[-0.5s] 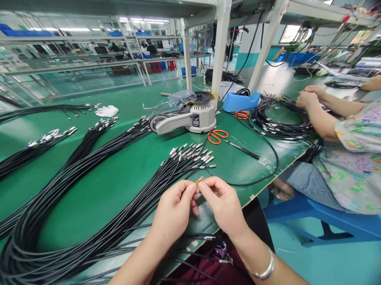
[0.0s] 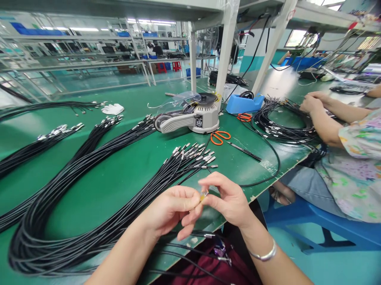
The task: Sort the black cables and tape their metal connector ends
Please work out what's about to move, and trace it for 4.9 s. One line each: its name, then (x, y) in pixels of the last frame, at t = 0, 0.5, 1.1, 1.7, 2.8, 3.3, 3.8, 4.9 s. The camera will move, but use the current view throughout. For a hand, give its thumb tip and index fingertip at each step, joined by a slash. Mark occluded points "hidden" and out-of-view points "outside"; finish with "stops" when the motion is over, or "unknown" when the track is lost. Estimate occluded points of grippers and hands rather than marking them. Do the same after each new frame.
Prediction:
black cable with metal connector: (204, 195) (213, 185) (215, 197) (210, 197) (217, 202) (221, 200) (224, 210) hidden
small piece of yellow tape: (202, 198) (209, 186) (211, 191) (214, 196) hidden hidden hidden hidden
left hand: (201, 199)/(194, 217) (205, 191)/(209, 194) (212, 199)/(214, 207) (208, 201)/(210, 202) (218, 202)/(217, 212) (220, 201)/(220, 212) (218, 201)/(219, 207) (220, 177)/(223, 172)
right hand: (203, 199)/(201, 191) (216, 183)/(213, 186) (219, 198)/(219, 201) (219, 196)/(221, 201) (220, 201)/(221, 207) (224, 201)/(223, 203) (226, 214)/(227, 219) (227, 166)/(223, 167)

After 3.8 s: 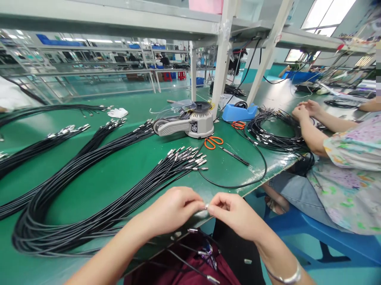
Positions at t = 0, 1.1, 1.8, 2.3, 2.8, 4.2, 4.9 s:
small piece of yellow tape: hidden hidden (210, 103) (210, 106) (212, 176) (206, 175) (204, 175)
left hand: (201, 198)/(203, 205) (206, 177)/(210, 173) (203, 182)/(209, 181) (200, 182)/(206, 177) (201, 180)/(204, 178) (199, 183)/(208, 178) (200, 179)/(203, 180)
right hand: (209, 211)/(210, 216) (212, 167)/(210, 169) (212, 110)/(209, 118) (209, 105)/(208, 108) (216, 180)/(214, 182) (208, 179)/(206, 185) (208, 179)/(205, 182)

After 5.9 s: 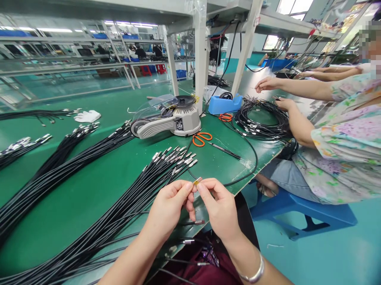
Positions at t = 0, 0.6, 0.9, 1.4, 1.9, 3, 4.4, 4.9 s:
black cable with metal connector: (198, 180) (200, 181) (204, 183) (203, 181) (203, 181) (202, 181) (200, 181) (201, 192)
small piece of yellow tape: (196, 183) (198, 184) (204, 187) (203, 187) (202, 185) (201, 185) (198, 183) (199, 198)
left hand: (195, 183)/(194, 198) (196, 183)/(195, 196) (198, 190)/(202, 192) (196, 194)/(199, 193) (192, 196)/(204, 191) (191, 196)/(202, 188) (197, 188)/(196, 197) (199, 200)/(189, 220)
right hand: (201, 188)/(198, 193) (204, 189)/(201, 195) (207, 192)/(206, 196) (206, 191)/(204, 195) (205, 190)/(203, 194) (203, 191)/(202, 195) (202, 187)/(200, 194) (200, 198)/(202, 193)

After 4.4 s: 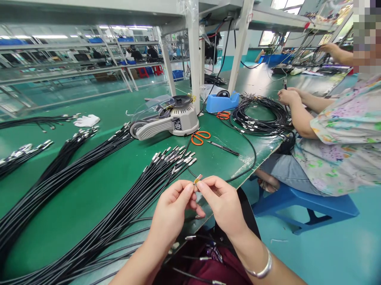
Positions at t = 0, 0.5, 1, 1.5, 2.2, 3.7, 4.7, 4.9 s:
black cable with metal connector: (199, 178) (199, 189) (208, 182) (216, 197) (215, 198) (221, 211) hidden hidden
small piece of yellow tape: (196, 180) (198, 194) (203, 183) (209, 189) (217, 197) hidden hidden hidden
left hand: (196, 186)/(196, 194) (198, 197)/(188, 216) (200, 191)/(203, 194) (214, 198)/(216, 208) (205, 205)/(208, 208) (222, 215)/(223, 221) (183, 190)/(183, 193) (181, 189)/(182, 188)
right hand: (200, 184)/(199, 191) (199, 195)/(200, 190) (215, 179)/(207, 178) (217, 196)/(219, 199) (221, 195)/(223, 198) (223, 210)/(227, 216) (185, 179)/(189, 180) (186, 177)/(190, 180)

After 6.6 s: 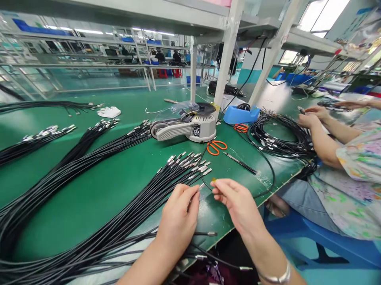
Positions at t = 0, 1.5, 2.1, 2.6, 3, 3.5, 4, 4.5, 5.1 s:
black cable with metal connector: (201, 186) (207, 189) (207, 188) (206, 188) (207, 189) (208, 188) (211, 212) (211, 206) (213, 216)
small piece of yellow tape: (213, 183) (208, 198) (209, 197) (205, 191) (205, 192) (205, 192) (209, 216) (213, 206) (218, 211)
left hand: (197, 194)/(202, 190) (198, 201)/(207, 200) (200, 200)/(208, 193) (202, 198)/(202, 200) (204, 197)/(204, 202) (208, 196)/(204, 205) (210, 220)/(203, 235) (213, 212)/(213, 213) (177, 235)/(180, 241)
right hand: (217, 180)/(214, 183) (213, 200)/(205, 194) (213, 198)/(205, 193) (211, 197)/(203, 196) (209, 196)/(204, 197) (209, 194)/(203, 198) (209, 216)/(205, 210) (219, 204)/(213, 199) (225, 212)/(221, 213)

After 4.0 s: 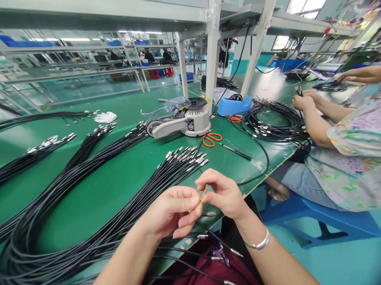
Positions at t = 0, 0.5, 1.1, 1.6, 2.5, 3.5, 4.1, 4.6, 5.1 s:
black cable with metal connector: (203, 193) (206, 190) (208, 199) (211, 200) (217, 199) (224, 203) (225, 234) hidden hidden
black cable with metal connector: hidden hidden hidden hidden hidden hidden (203, 168) (219, 169) (215, 169)
small piece of yellow tape: (201, 197) (207, 190) (212, 194) (217, 197) (219, 198) hidden hidden hidden hidden
left hand: (202, 199)/(197, 213) (207, 195)/(208, 196) (176, 218)/(180, 223) (161, 227)/(168, 220) (213, 204)/(216, 200) (224, 205)/(221, 220) (205, 175)/(204, 178) (212, 169)/(214, 169) (214, 173)/(217, 176)
right hand: (201, 196)/(199, 192) (212, 187)/(207, 184) (218, 194)/(215, 196) (219, 192)/(217, 196) (224, 197)/(224, 199) (227, 201)/(227, 205) (233, 230)/(235, 239) (231, 172)/(226, 171) (214, 132)/(214, 136)

